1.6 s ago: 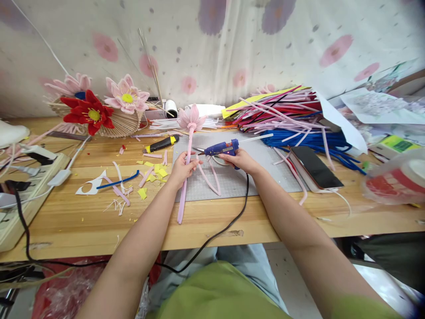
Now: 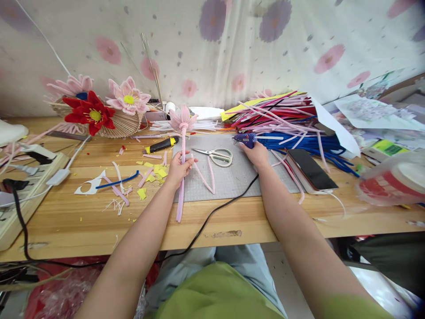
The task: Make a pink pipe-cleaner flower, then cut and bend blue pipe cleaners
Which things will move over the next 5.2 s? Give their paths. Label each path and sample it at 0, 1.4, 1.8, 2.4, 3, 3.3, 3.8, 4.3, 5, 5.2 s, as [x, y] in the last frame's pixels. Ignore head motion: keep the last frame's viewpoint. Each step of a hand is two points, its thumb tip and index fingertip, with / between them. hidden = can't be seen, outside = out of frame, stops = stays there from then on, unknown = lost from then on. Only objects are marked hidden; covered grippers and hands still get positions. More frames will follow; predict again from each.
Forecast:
pink pipe-cleaner flower: [183, 149] [181, 146] [186, 146] [182, 145] [192, 145] [191, 145] [192, 145] [193, 143] [195, 143] [196, 140]
pink pipe cleaner: [212, 191] [199, 153] [203, 155] [202, 169] [204, 173] [202, 173] [200, 174] stops
left hand: [197, 159]/[190, 153] [192, 155]/[188, 150] [189, 158]/[188, 150] [184, 151]/[187, 149] [197, 158]/[196, 150] [196, 158]/[195, 149] [189, 151]/[196, 150] [193, 152]/[197, 149] [194, 156]/[196, 150] [194, 156]/[197, 157]
right hand: [240, 144]/[248, 147] [204, 154]/[205, 156] [207, 151]/[209, 149] [208, 149]/[207, 153] [205, 149]/[208, 155] [201, 152]/[205, 158] [199, 153]/[202, 160] [199, 152]/[203, 160] [198, 153]/[198, 158] [199, 152]/[199, 157]

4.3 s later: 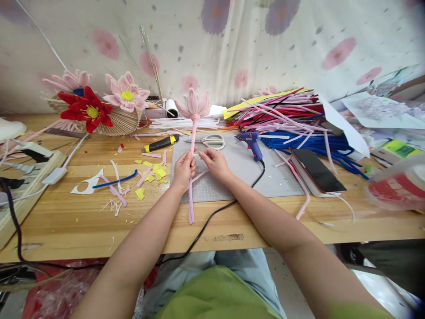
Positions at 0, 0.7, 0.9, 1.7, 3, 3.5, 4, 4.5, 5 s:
pink pipe-cleaner flower: [193, 142] [196, 141] [197, 139] [194, 142] [201, 147] [200, 149] [194, 146] [189, 143] [185, 137]
pink pipe cleaner: [201, 175] [201, 178] [200, 178] [202, 173] [163, 167] [168, 168] [188, 160] [202, 159] [197, 157]
left hand: [194, 151]/[197, 148] [194, 156]/[197, 149] [194, 156]/[197, 156] [193, 153]/[195, 158] [200, 154]/[198, 161] [200, 157]/[198, 161] unknown
right hand: [199, 152]/[203, 159] [198, 152]/[199, 158] [199, 151]/[200, 156] [198, 152]/[202, 159] [199, 152]/[197, 151] [184, 146]/[183, 149] [169, 149]/[183, 156] [200, 156]/[200, 154] [198, 157]/[197, 158]

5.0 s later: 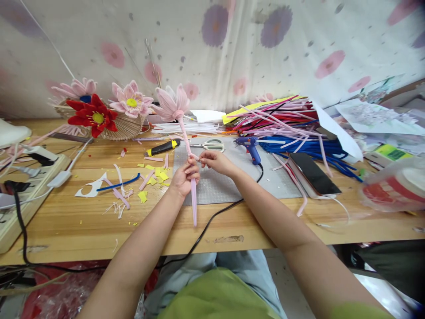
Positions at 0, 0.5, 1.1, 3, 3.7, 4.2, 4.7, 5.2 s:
pink pipe-cleaner flower: [187, 142] [200, 137] [200, 145] [193, 135] [195, 143] [181, 141] [188, 138] [182, 139]
pink pipe cleaner: [199, 160] [193, 159] [163, 181] hidden [172, 148] [198, 149] [196, 151] [192, 151]
left hand: [193, 160]/[191, 158] [196, 162]/[197, 158] [196, 162]/[192, 164] [196, 157]/[197, 158] [193, 158]/[190, 164] [183, 156]/[181, 156] [187, 157]/[189, 152] [187, 153]/[190, 153]
right hand: [199, 161]/[198, 162] [191, 161]/[189, 164] [183, 163]/[174, 158] unknown

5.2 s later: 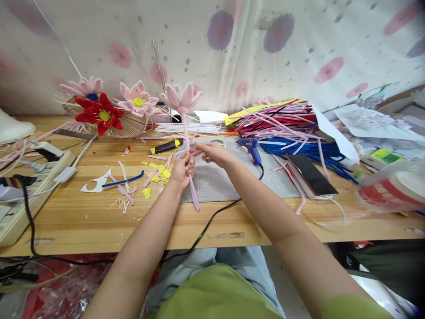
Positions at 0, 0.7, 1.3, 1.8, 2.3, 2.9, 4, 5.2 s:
pink pipe-cleaner flower: [187, 138] [200, 140] [201, 143] [199, 145] stops
pink pipe cleaner: [196, 150] [175, 153] [184, 154] hidden hidden [184, 155] [203, 161] [201, 161]
left hand: [191, 152]/[194, 152] [198, 154]/[195, 156] [198, 155]/[197, 157] [199, 156]/[197, 159] [198, 157]/[198, 155] [199, 157]/[196, 157] [198, 157]/[196, 157] [194, 155]/[192, 155]
right hand: [195, 143]/[193, 151] [193, 142]/[199, 143] [196, 142]/[202, 141] stops

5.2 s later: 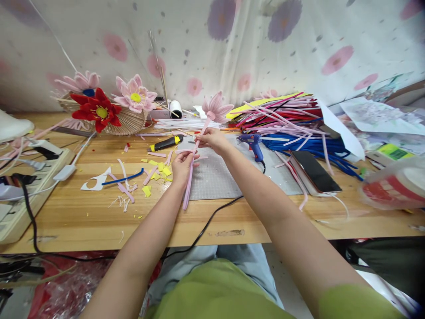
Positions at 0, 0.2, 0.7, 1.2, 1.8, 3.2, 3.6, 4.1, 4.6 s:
pink pipe cleaner: [201, 159] [201, 159] [206, 157] [209, 166] [203, 163] [203, 160] [205, 162] [203, 161] [206, 165]

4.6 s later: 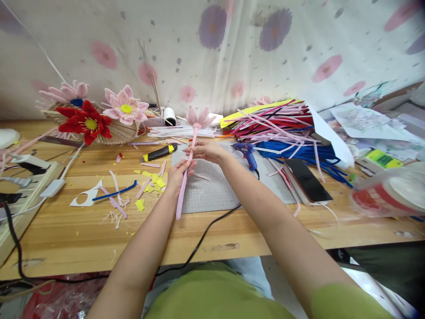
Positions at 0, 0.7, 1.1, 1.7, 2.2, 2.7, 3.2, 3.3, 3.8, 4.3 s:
pink pipe cleaner: [200, 176] [193, 171] [180, 162] stops
left hand: [192, 162]/[190, 160] [184, 159]/[180, 161] [185, 160]/[173, 162] [187, 161]/[175, 162] [191, 163]/[177, 161] [192, 161]/[177, 160] [193, 163]/[181, 161] stops

